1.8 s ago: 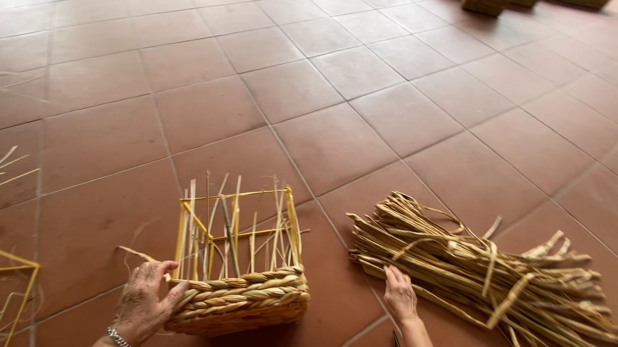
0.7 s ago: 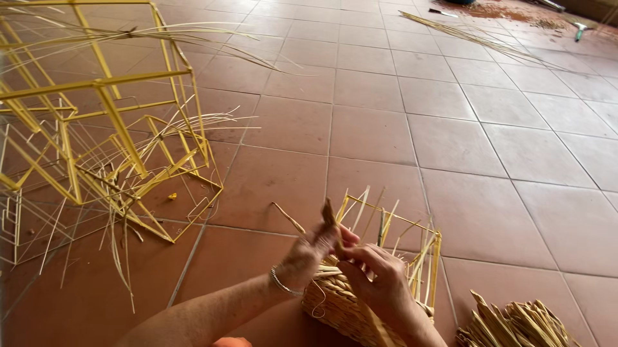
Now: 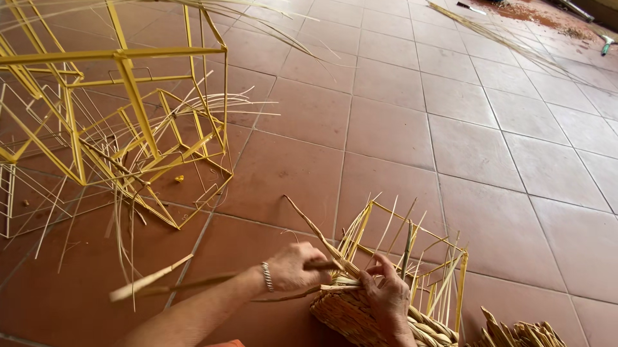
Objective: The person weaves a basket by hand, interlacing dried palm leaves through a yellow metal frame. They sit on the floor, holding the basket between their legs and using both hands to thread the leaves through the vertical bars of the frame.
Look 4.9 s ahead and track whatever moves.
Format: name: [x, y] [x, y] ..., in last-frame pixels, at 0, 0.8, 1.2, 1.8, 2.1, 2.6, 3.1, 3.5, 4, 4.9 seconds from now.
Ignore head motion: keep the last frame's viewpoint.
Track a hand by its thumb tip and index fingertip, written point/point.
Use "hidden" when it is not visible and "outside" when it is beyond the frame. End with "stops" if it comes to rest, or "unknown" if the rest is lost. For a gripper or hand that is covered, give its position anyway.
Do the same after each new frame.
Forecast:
partly woven basket on a yellow metal frame: [396, 284] [398, 274] [393, 272] [391, 267] [391, 268] [392, 272] [390, 268] [391, 268] [397, 272] [360, 278]
long dried palm leaf strand: [227, 280] [264, 238] [326, 308] [315, 304] [316, 303] [309, 313] [259, 308] [235, 249] [230, 238] [162, 334]
left hand: [329, 277]/[325, 266] [345, 251]/[336, 241] [340, 269]/[335, 274] [342, 253]/[343, 255] [329, 257]/[327, 252] [311, 225]/[310, 243] [264, 195]/[260, 185] [313, 275]/[314, 274] [318, 233]/[313, 221] [287, 308]/[281, 294]
right hand: [364, 274]/[376, 256] [359, 262]/[359, 263] [357, 258]/[362, 253] [350, 261]/[345, 260] [342, 256]/[348, 262] [343, 256]/[348, 258] [348, 261]/[343, 253] [347, 262]/[354, 245] [349, 264]/[352, 255] [404, 324]/[417, 300]

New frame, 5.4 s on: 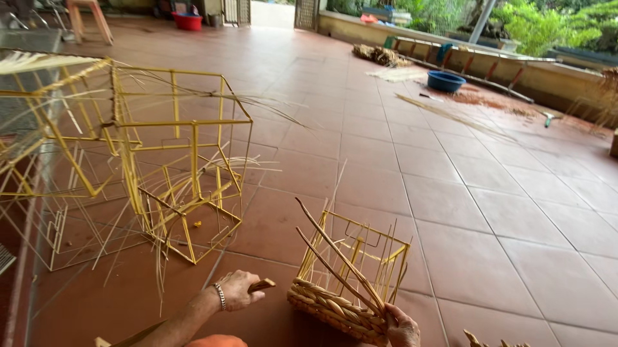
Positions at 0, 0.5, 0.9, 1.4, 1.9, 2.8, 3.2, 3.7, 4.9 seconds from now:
partly woven basket on a yellow metal frame: [350, 280] [354, 273] [341, 291] [364, 272] [365, 274] [358, 282] [359, 287] [359, 290] [361, 282]
long dried palm leaf strand: [154, 328] [231, 268] [155, 304] [150, 303] [148, 296] [197, 298] [189, 314] [212, 293] [282, 277]
left hand: [263, 295]/[254, 290] [240, 278]/[242, 266] [267, 293]/[259, 286] [259, 293]/[251, 286] [255, 291]/[247, 285] [301, 296]/[295, 274] [307, 306]/[298, 284] [308, 311]/[299, 296] [400, 305]/[396, 301]
right hand: [385, 310]/[385, 301] [390, 301]/[389, 294] [393, 301]/[393, 295] [392, 297]/[393, 292] [390, 293]/[391, 288] [390, 324]/[390, 313] [400, 331]/[397, 322] [396, 334]/[398, 326] [411, 323]/[405, 322]

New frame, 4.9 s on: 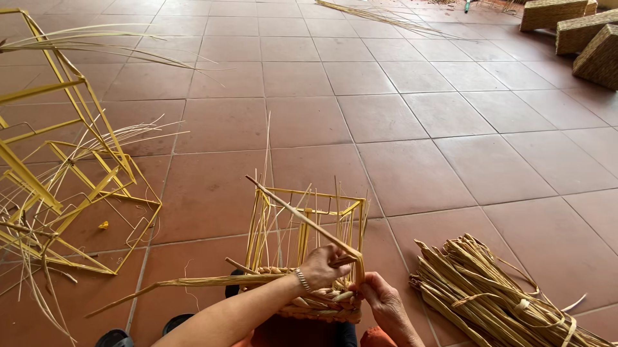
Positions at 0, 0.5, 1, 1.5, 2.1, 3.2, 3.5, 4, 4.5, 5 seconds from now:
long dried palm leaf strand: [212, 280] [176, 310] [192, 299] [192, 288] [219, 252] [202, 243] [206, 256] [217, 262] [207, 267] [199, 265]
left hand: [348, 269]/[343, 265] [331, 254]/[330, 234] [296, 307]/[305, 303] [279, 287]/[281, 284] [320, 288]/[315, 275] [309, 261]/[296, 236] [331, 277]/[327, 272] [342, 291]/[338, 280] [282, 303]/[281, 298] [317, 265]/[307, 268]
right hand: [361, 283]/[355, 283] [348, 287]/[345, 284] [347, 276]/[351, 280] [350, 289]/[341, 275] [345, 282]/[347, 276] [336, 281]/[341, 277] [343, 288]/[347, 286] [345, 280]/[348, 279] [330, 277]/[328, 272] [333, 276]/[335, 275]

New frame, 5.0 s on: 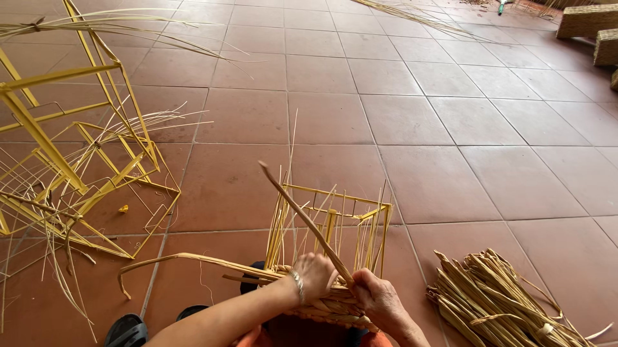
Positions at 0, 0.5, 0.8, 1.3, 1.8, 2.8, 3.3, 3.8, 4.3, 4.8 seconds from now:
long dried palm leaf strand: [217, 261] [272, 337] [209, 322] [195, 324] outside [264, 166] [288, 155] [400, 197] [386, 219] [346, 240]
left hand: [336, 270]/[325, 273] [340, 305]/[343, 299] [315, 300]/[309, 284] [305, 294]/[299, 293] [294, 303]/[296, 291] [321, 285]/[325, 273] [318, 264]/[323, 257] [310, 255]/[307, 252] [296, 277]/[295, 277] [273, 274]/[268, 272]
right hand: [353, 284]/[355, 283] [347, 285]/[347, 283] [344, 284]/[344, 284] [341, 276]/[346, 281] [339, 284]/[334, 276] [332, 281]/[336, 274] [333, 268]/[336, 257] [319, 268]/[326, 266] [321, 263]/[325, 260] [322, 263]/[327, 256]

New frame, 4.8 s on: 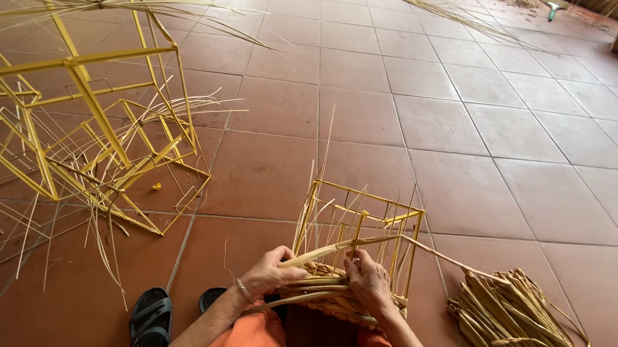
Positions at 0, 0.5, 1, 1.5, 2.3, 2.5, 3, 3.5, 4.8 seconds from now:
long dried palm leaf strand: [372, 240] [285, 238] [223, 230] [205, 235] [197, 258] [193, 289] [132, 319] [275, 313] [245, 198]
left hand: [299, 265]/[293, 262] [264, 244]/[260, 246] [219, 226]/[233, 240] [203, 237]/[213, 241] [303, 265]/[303, 267] [333, 266]/[329, 263] [321, 289]/[330, 291] [307, 284]/[305, 277] [312, 261]/[317, 264]
right hand: [346, 260]/[350, 254] [411, 268]/[425, 265] [403, 274]/[406, 280] [340, 295]/[338, 273] [342, 278]/[346, 276] [344, 286]/[339, 276] [336, 276]/[335, 263] [333, 272]/[338, 275] [330, 271]/[330, 259]

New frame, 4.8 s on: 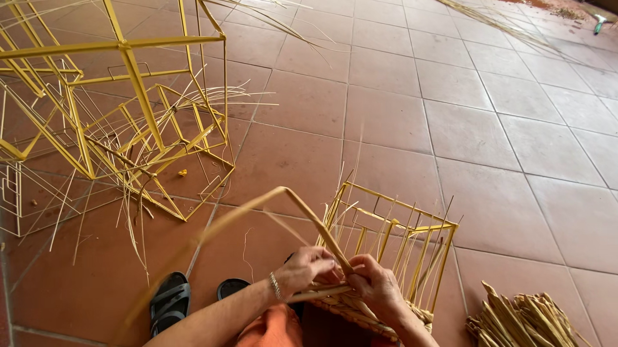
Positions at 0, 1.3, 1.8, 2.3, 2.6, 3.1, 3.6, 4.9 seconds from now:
long dried palm leaf strand: [270, 194] [213, 266] [216, 264] [328, 313] [292, 304] [298, 288] [315, 297] [313, 302]
left hand: [332, 263]/[337, 266] [317, 263]/[317, 262] [331, 257]/[327, 255] [327, 280]/[330, 277] [317, 276]/[307, 274] [312, 263]/[306, 263] [326, 271]/[318, 277] [331, 267]/[326, 276]
right hand: [350, 275]/[350, 263] [325, 281]/[320, 266] [337, 276]/[336, 266] [326, 270]/[327, 264] [325, 272]/[326, 269] [449, 285]/[446, 282] [430, 320]/[435, 305] [351, 259]/[357, 264]

